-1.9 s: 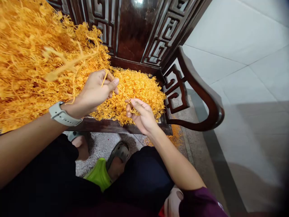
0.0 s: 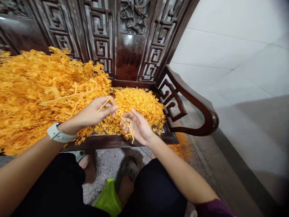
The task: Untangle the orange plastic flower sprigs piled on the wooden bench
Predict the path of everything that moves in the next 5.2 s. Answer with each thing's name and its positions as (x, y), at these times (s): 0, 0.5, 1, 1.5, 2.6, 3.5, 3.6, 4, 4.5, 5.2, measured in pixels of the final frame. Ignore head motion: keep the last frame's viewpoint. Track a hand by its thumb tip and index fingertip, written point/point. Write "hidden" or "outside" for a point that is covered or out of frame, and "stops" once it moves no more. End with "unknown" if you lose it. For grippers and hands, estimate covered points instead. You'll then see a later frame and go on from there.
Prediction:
orange plastic branched stem, mostly bare: (97, 99) (107, 109) (115, 141) (86, 98) (125, 150) (124, 139) (122, 139) (132, 126) (133, 118) (132, 126)
left hand: (122, 110)/(116, 110) (133, 117)/(124, 118) (138, 128)/(126, 126) (121, 103)/(113, 107) (125, 132)/(121, 135) (121, 125)/(125, 121) (120, 123)/(123, 119) (124, 116)/(124, 114) (122, 104)/(122, 105) (129, 108)/(123, 109)
right hand: (130, 110)/(123, 118) (140, 109)/(139, 111) (148, 104)/(146, 106) (147, 123)/(142, 127) (129, 138)/(137, 137) (121, 119)/(120, 120) (114, 120)/(116, 120) (125, 117)/(127, 119) (132, 109)/(135, 116) (132, 116)/(137, 113)

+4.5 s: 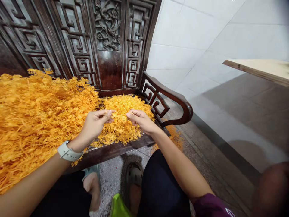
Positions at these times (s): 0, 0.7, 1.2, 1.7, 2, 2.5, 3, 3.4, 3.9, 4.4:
orange plastic branched stem, mostly bare: (129, 121) (129, 127) (142, 123) (137, 124) (135, 126) (126, 127) (125, 131) (125, 135) (121, 138) (121, 122)
left hand: (116, 110)/(115, 111) (124, 111)/(118, 115) (88, 103)/(86, 100) (103, 107)/(101, 114) (104, 119)/(109, 115) (125, 122)/(122, 121) (120, 116)/(113, 124) (116, 115)/(111, 121) (114, 114)/(111, 119) (117, 116)/(112, 121)
right hand: (126, 112)/(129, 118) (127, 118)/(131, 116) (136, 117)/(141, 114) (130, 121)/(134, 119) (128, 125)/(132, 123) (122, 116)/(123, 119) (116, 123)/(120, 123) (115, 128)/(121, 130) (117, 143)/(121, 142) (119, 127)/(120, 121)

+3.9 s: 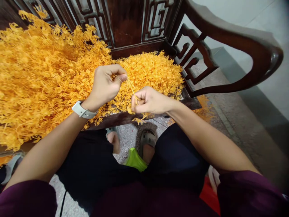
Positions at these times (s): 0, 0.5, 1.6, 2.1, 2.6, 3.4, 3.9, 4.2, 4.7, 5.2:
orange plastic branched stem, mostly bare: (138, 105) (138, 86) (139, 85) (130, 86) (120, 107) (206, 93) (188, 98) (145, 115) (168, 94) (184, 84)
left hand: (128, 74)/(125, 82) (133, 77)/(126, 85) (129, 74)/(123, 77) (114, 68)/(114, 72) (111, 61)/(106, 59) (134, 47)/(133, 46) (143, 79)/(138, 86) (122, 62)/(120, 63) (124, 55)/(123, 49) (148, 78)/(144, 86)
right hand: (133, 110)/(137, 109) (135, 93)/(136, 86) (142, 89)/(139, 84) (132, 90)/(144, 98) (124, 110)/(130, 112) (214, 52)/(194, 74) (196, 66)/(191, 81) (151, 112)/(146, 118) (178, 55)/(172, 74) (200, 43)/(191, 62)

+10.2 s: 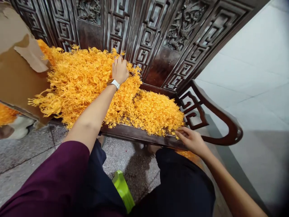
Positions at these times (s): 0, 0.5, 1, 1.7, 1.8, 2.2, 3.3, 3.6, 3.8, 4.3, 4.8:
orange plastic sprig with flower heads: hidden hidden (122, 64) (125, 72) (128, 71) (140, 36) (274, 41) (218, 74) (181, 94) (154, 99) (150, 86)
left hand: (126, 69)/(126, 63) (120, 75)/(117, 67) (119, 78)/(114, 66) (117, 76)/(109, 65) (116, 76)/(109, 65) (117, 77)/(111, 67) unknown

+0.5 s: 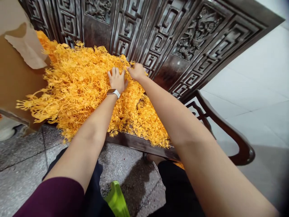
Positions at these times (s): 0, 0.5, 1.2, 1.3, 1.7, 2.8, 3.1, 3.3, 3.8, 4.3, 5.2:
orange plastic sprig with flower heads: hidden (131, 67) (137, 77) (140, 77) (159, 38) outside (278, 99) (214, 115) (167, 111) (162, 95) (161, 97)
left hand: (127, 79)/(125, 70) (127, 81)/(122, 69) (124, 79)/(116, 66) (123, 79)/(117, 67) (124, 80)/(118, 69) unknown

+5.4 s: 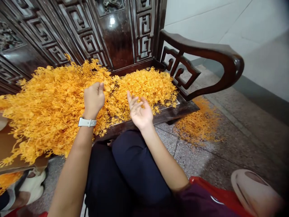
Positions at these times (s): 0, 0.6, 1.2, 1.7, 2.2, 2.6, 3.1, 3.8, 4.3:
orange plastic sprig with flower heads: (107, 84) (121, 109) (89, 86) (111, 106) (94, 92) (107, 101) (115, 110) (115, 113) (116, 105)
left hand: (104, 84)/(102, 93) (121, 103)/(107, 106) (85, 86)/(86, 97) (110, 102)/(99, 108) (88, 91)/(88, 101) (103, 97)/(96, 107) (114, 105)/(102, 111) (114, 107)/(107, 113) (112, 102)/(107, 107)
right hand: (143, 104)/(144, 107) (138, 102)/(134, 107) (143, 156)/(141, 161) (121, 115)/(124, 116) (196, 215)/(184, 202) (126, 109)/(122, 109) (120, 112)/(123, 112) (120, 115)/(121, 118) (121, 139)/(121, 146)

